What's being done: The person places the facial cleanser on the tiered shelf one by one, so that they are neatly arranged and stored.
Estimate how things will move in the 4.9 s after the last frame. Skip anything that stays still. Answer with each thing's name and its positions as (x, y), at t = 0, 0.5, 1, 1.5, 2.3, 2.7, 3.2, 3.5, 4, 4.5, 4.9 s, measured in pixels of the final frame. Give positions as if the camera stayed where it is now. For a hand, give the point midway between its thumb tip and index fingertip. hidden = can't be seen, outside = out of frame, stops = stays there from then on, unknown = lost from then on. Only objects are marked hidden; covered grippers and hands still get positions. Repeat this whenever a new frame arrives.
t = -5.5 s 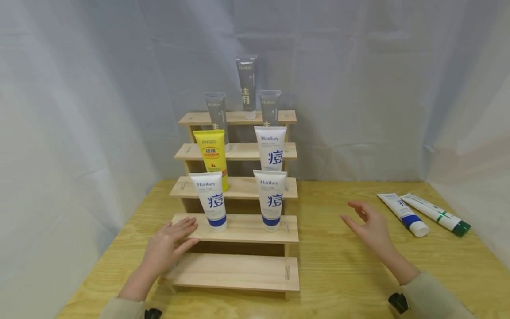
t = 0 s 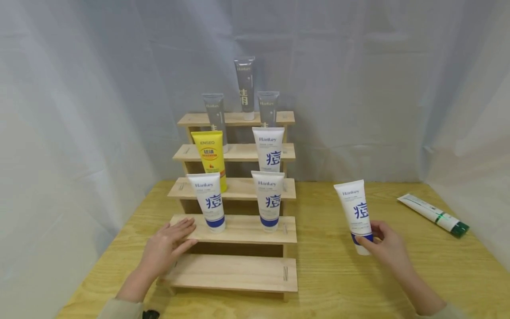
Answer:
white and blue cleanser tube: (356, 215) (342, 225) (331, 229) (310, 234) (289, 235) (267, 237) (239, 240) (226, 243) (214, 251) stops
right hand: (348, 226) (330, 235) (314, 238) (295, 242) (276, 245) (258, 247) (232, 251) (218, 253) (206, 257) stops

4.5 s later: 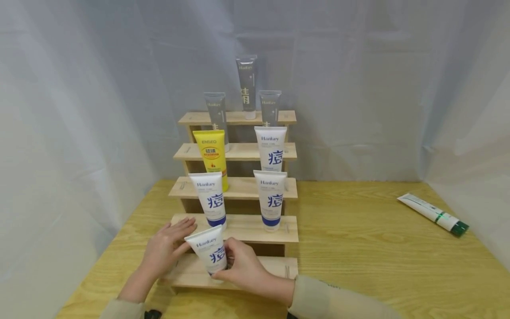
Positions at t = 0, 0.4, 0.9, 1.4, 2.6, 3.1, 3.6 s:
right hand: (207, 260) (207, 259) (208, 257) (207, 258) (311, 237) (353, 223) (384, 213)

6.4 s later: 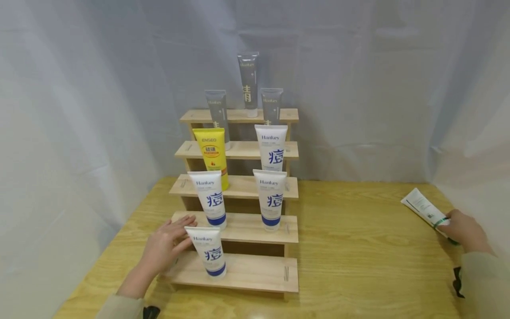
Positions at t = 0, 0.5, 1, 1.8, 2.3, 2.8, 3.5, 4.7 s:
white and green cleanser tube: hidden hidden (394, 208) (336, 230) (293, 243) (272, 250) (270, 251) hidden

